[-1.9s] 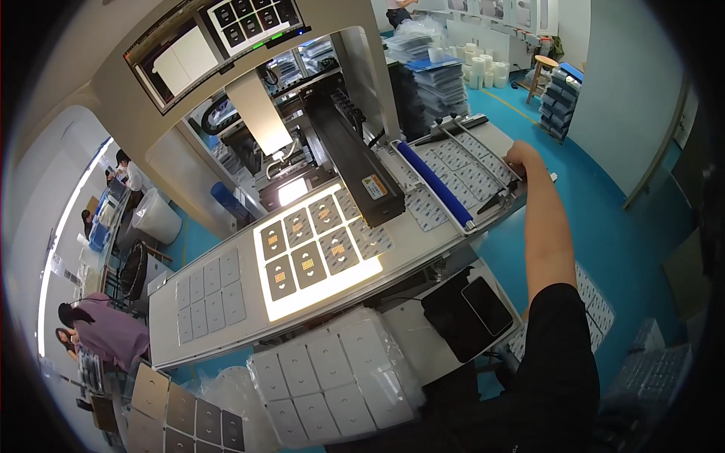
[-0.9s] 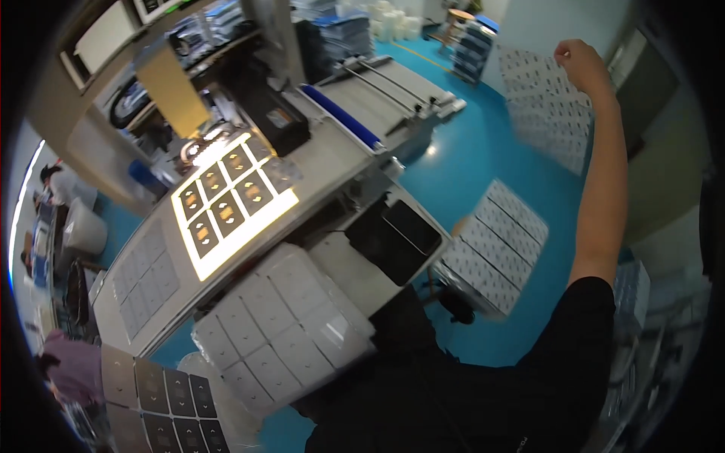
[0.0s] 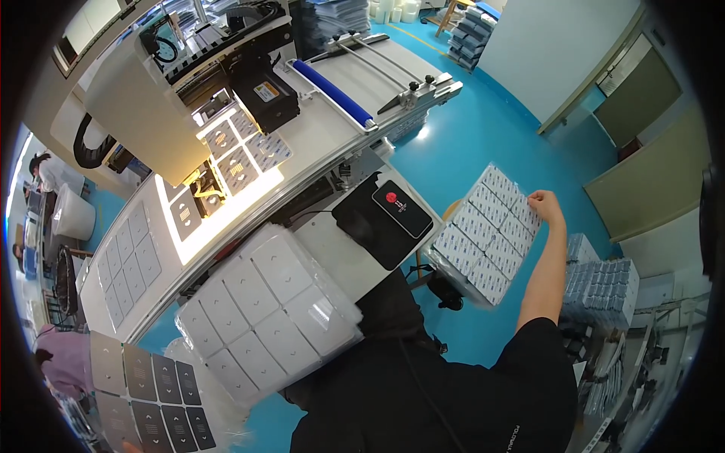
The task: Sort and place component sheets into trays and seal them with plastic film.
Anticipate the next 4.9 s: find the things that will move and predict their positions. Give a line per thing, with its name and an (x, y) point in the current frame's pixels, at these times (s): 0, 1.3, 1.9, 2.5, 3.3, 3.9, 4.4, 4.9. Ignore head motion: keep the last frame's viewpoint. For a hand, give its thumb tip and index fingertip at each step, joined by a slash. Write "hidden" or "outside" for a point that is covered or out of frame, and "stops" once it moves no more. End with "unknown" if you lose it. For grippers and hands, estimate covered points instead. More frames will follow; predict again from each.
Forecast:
gray eight-panel component sheet: (147, 399) (88, 310) (111, 315) (105, 319) (103, 319) (100, 317) (107, 294) (107, 294)
left hand: (126, 444)/(120, 436) (86, 364)/(84, 363) (114, 352)/(107, 353) (114, 333)/(113, 352) (115, 325)/(110, 339) (122, 323)/(114, 340) (219, 331)/(186, 313) (351, 345)/(340, 309)
right hand: (532, 201)/(532, 201) (375, 275)/(378, 269) (382, 268)/(383, 261) (377, 258)/(389, 262) (371, 263)/(384, 270) (369, 262)/(380, 267) (361, 268)/(372, 270) (360, 269)/(372, 270)

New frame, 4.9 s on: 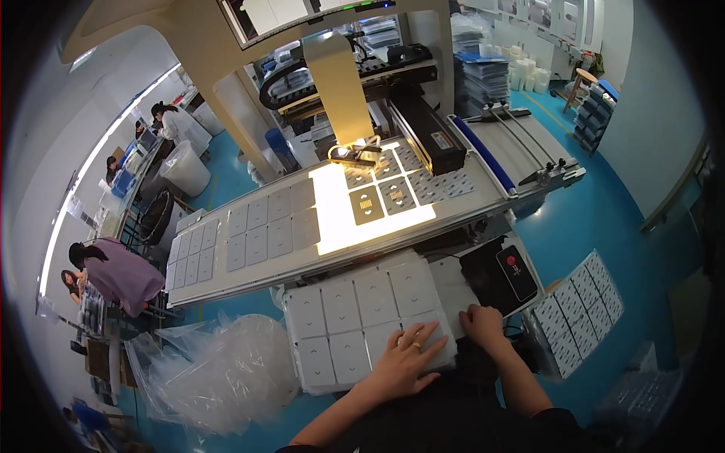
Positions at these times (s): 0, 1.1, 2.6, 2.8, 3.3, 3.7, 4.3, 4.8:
left hand: (438, 372)/(446, 337) (449, 371)/(452, 334) (455, 371)/(458, 359) (456, 371)/(455, 363) (447, 370)/(447, 345) (445, 370)/(442, 351) (453, 368)/(446, 355) (454, 366)/(449, 355)
right hand: (465, 314)/(473, 319) (466, 312)/(474, 317) (465, 314)/(474, 319) (463, 323)/(471, 326) (460, 353)/(461, 356) stops

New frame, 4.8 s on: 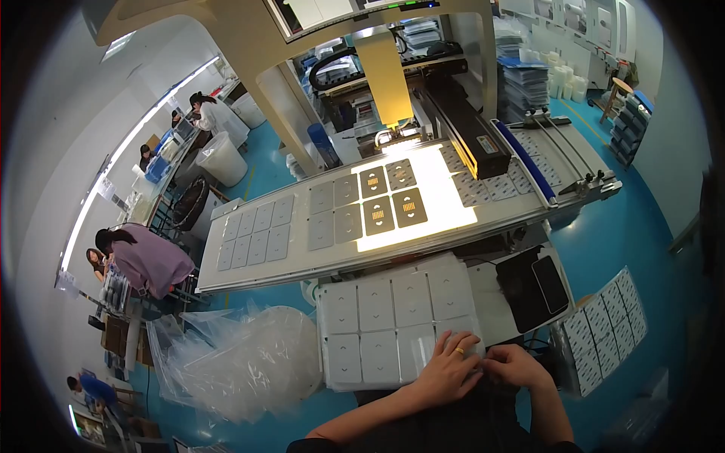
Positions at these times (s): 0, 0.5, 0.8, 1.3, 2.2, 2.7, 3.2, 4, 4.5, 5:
left hand: (481, 375)/(478, 364) (479, 377)/(477, 369) (470, 380)/(465, 367) (475, 380)/(473, 371) (462, 364)/(463, 359) (472, 370)/(467, 364) (446, 336)/(438, 337) (476, 327)/(452, 337) (435, 301)/(410, 314) (435, 301)/(412, 313)
right hand: (486, 365)/(489, 370) (486, 369)/(489, 373) (483, 365)/(486, 368) (485, 365)/(487, 374) (484, 367)/(488, 371) (477, 370)/(482, 376) (479, 367)/(481, 375) (473, 360)/(482, 375) (473, 361)/(481, 375) (430, 333)/(461, 283)

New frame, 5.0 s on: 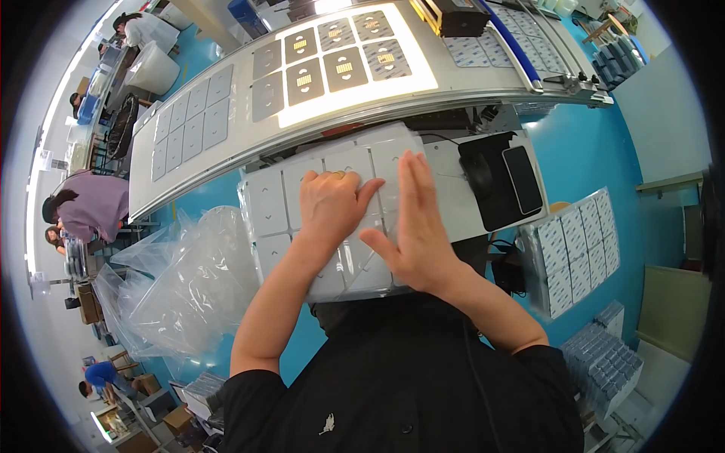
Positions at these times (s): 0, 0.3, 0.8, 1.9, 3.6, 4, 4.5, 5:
clear plastic film: (338, 213) (332, 214) (329, 217) (237, 220) (188, 288) stops
left hand: (381, 185)/(353, 201) (367, 175)/(339, 192) (268, 164)/(252, 190) (185, 182)/(194, 196) (197, 299)/(187, 290) (255, 270)/(250, 258) (272, 264)/(260, 253) (256, 262)/(252, 250)
right hand: (375, 231)/(415, 164) (355, 235)/(391, 164) (356, 233)/(390, 164) (366, 226)/(393, 165) (369, 225)/(390, 166) (411, 207)/(430, 162) (426, 195)/(435, 168) (423, 192)/(428, 170)

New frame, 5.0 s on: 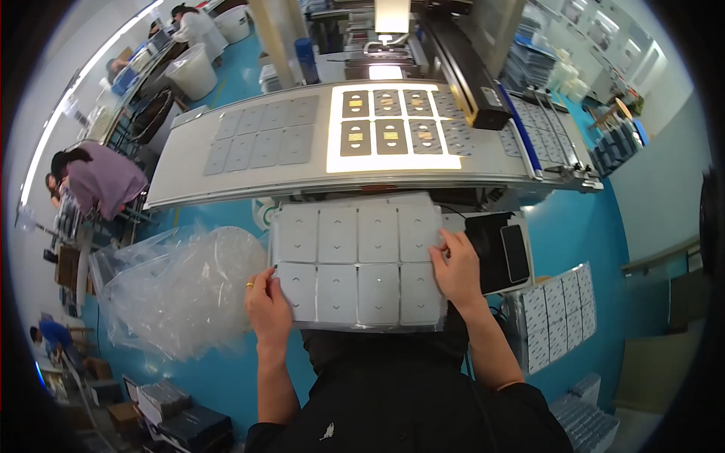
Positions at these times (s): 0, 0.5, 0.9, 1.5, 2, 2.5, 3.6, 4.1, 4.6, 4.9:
gray eight-panel component sheet: (358, 264) (322, 266) (323, 267) (165, 259) (110, 203) (126, 213) (151, 144) (191, 163) (187, 161) (190, 155)
left hand: (277, 281)/(275, 270) (240, 296)/(239, 284) (265, 311)/(265, 305) (116, 307)/(117, 292) (61, 236)/(54, 227) (74, 212)/(69, 206) (109, 164)/(110, 163) (160, 184)/(158, 179) (176, 186)/(162, 195) (188, 178)/(172, 184)
right hand: (435, 251)/(442, 234) (428, 267)/(429, 252) (408, 275)/(407, 257) (399, 291)/(397, 273) (402, 283)/(398, 270) (393, 299)/(392, 280) (410, 288)/(404, 274) (414, 284)/(407, 272) stops

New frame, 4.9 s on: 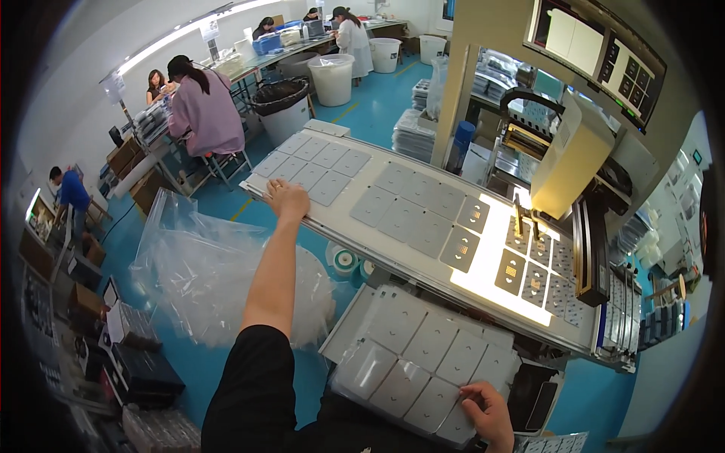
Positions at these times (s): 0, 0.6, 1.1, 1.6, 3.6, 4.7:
gray eight-panel component sheet: (310, 165) (322, 167) (311, 154) (314, 155) (333, 170) (336, 172)
white sheet with blue-printed backing: (620, 311) (620, 311) (620, 311) (620, 311) (620, 311) (650, 323)
left hand: (299, 186)/(279, 180) (287, 179)/(281, 170) (301, 175)/(285, 164) (307, 176)/(289, 164) (301, 185)/(290, 176) (296, 191)/(289, 181)
right hand: (466, 403)/(467, 391) (603, 448)/(598, 449) outside outside (644, 380)/(640, 381) (671, 343)/(676, 339)

